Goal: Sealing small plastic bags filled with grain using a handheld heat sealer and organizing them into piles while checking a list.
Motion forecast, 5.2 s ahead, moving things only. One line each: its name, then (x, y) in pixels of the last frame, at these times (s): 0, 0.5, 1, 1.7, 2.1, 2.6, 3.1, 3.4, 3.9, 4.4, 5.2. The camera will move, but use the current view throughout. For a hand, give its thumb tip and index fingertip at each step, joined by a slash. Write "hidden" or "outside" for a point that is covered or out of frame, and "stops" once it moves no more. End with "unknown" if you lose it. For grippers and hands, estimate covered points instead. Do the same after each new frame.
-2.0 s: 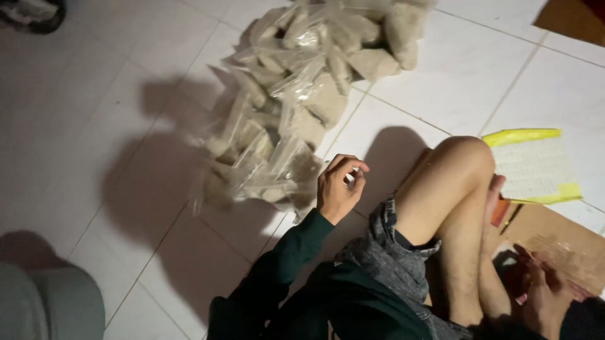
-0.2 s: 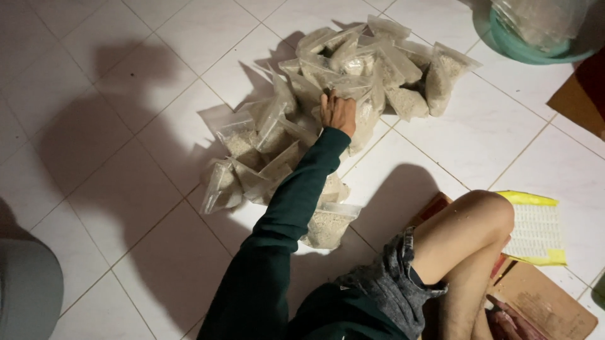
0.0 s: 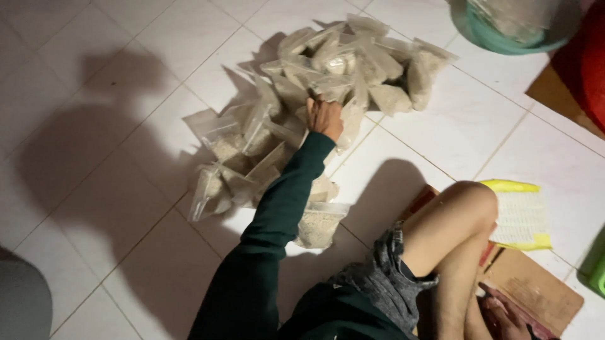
clear zip bag of grain: (349, 121) (382, 144) (574, 201) (553, 320) (567, 321) (566, 315) (577, 311) stops
left hand: (341, 117)/(337, 116) (380, 133)/(381, 132) (571, 198)/(570, 195) (551, 318)/(581, 304) (579, 336)/(591, 306) (582, 320)/(541, 294) (599, 309)/(575, 297) (594, 307)/(577, 300) (587, 310)/(576, 301) (590, 315)/(578, 305) (584, 303)/(577, 293)
right hand: (493, 303)/(488, 288) (490, 299)/(485, 287) (528, 317)/(529, 315) (554, 333)/(572, 332) (568, 332)/(582, 335) (597, 328)/(595, 332) outside (602, 326)/(600, 326) (598, 326)/(594, 327) (597, 327)/(595, 329) outside/(604, 335)

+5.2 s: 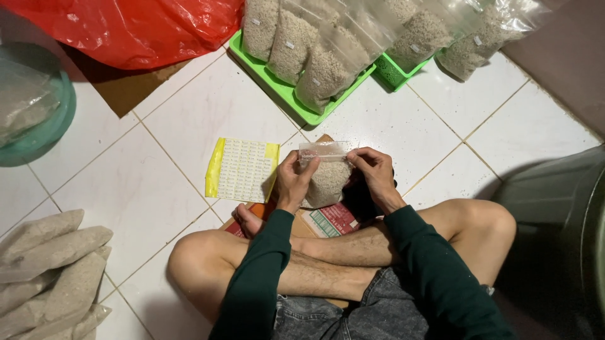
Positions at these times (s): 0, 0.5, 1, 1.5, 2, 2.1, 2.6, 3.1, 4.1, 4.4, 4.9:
right hand: (346, 154)/(348, 155) (348, 152)/(349, 151) (363, 163)/(388, 135) (356, 158)/(391, 126) (353, 159)/(384, 127) (356, 159)/(381, 132) (357, 160)/(376, 132) (358, 160)/(391, 125) (360, 162)/(388, 125) (356, 162)/(396, 122) (355, 161)/(378, 131)

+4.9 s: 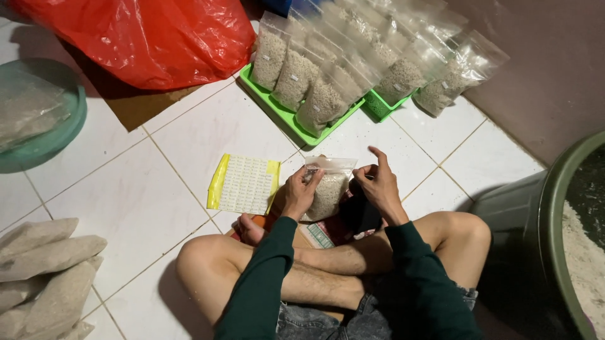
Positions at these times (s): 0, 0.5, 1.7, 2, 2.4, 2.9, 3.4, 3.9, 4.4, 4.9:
clear zip bag of grain: (327, 189) (327, 190) (327, 190) (327, 189) (328, 189) (312, 185) (340, 190) (328, 195) stops
left hand: (323, 173)/(319, 176) (323, 172)/(320, 175) (323, 172)/(320, 176) (322, 172)/(319, 175) (322, 172)/(319, 176) (303, 179)/(301, 182) (335, 197)/(337, 182) (327, 178)/(323, 178) stops
right hand: (353, 173)/(371, 148) (354, 171)/(369, 149) (355, 173)/(380, 145) (351, 173)/(371, 149) (349, 177)/(377, 145) (319, 193)/(318, 183) (347, 183)/(347, 179) (345, 178)/(341, 179) (356, 182)/(375, 147) (354, 179)/(371, 152)

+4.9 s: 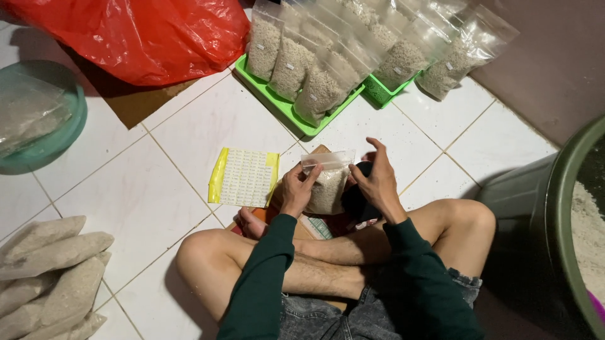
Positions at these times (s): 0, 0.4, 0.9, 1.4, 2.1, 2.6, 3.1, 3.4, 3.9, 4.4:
left hand: (319, 167)/(318, 168) (322, 167)/(320, 168) (324, 167)/(321, 169) (326, 167)/(324, 169) (327, 168)/(324, 172) (326, 168)/(322, 172) (327, 170)/(322, 172) (331, 175)/(323, 171) stops
right hand: (352, 168)/(369, 139) (351, 170)/(374, 133) (353, 169)/(370, 133) (347, 168)/(364, 132) (353, 165)/(367, 145) (354, 171)/(372, 145) (348, 170)/(353, 157) (344, 172)/(344, 169) stops

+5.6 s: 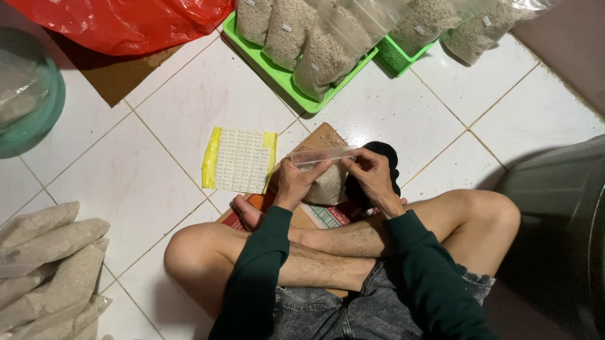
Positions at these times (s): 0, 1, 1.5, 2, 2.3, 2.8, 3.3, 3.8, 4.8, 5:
left hand: (334, 163)/(327, 160) (339, 164)/(327, 164) (337, 166)/(330, 166) (332, 164)/(326, 164) (330, 164)/(328, 163) (332, 166)/(326, 164) (330, 164)/(326, 162) (325, 160)/(322, 159) (312, 156)/(312, 155) (312, 156)/(311, 155)

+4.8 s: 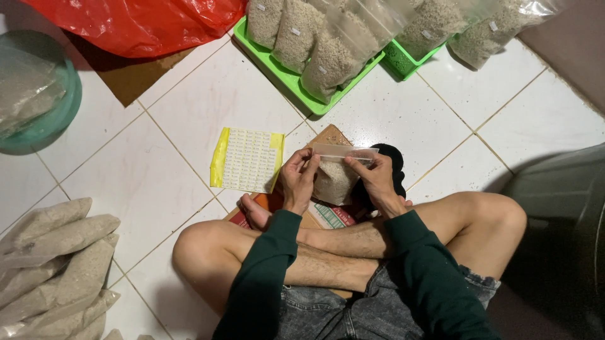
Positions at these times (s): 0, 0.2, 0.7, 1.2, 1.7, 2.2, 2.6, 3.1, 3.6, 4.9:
clear zip bag of grain: (337, 176) (336, 175) (337, 176) (336, 177) (336, 176) (336, 178) (334, 175) (327, 175) (320, 180) (316, 163)
black cloth: (387, 170) (387, 170) (387, 170) (387, 170) (387, 170) (387, 170) (387, 170) (375, 176) (438, 128) (307, 171)
left hand: (319, 156)/(319, 155) (319, 155)/(318, 155) (330, 160)/(325, 164) (337, 166)/(333, 164) (335, 161)/(331, 160) (340, 164)/(336, 162) (344, 170)/(330, 148) (326, 157)/(326, 156) (313, 160)/(317, 157) (299, 195)/(284, 179)
right hand: (343, 156)/(347, 153) (342, 154)/(347, 152) (340, 157)/(345, 155) (338, 160)/(342, 157) (343, 156)/(347, 153) (340, 162)/(343, 158) (343, 158)/(346, 154) (376, 189)/(374, 173) (464, 146)/(483, 139) (342, 169)/(342, 160)

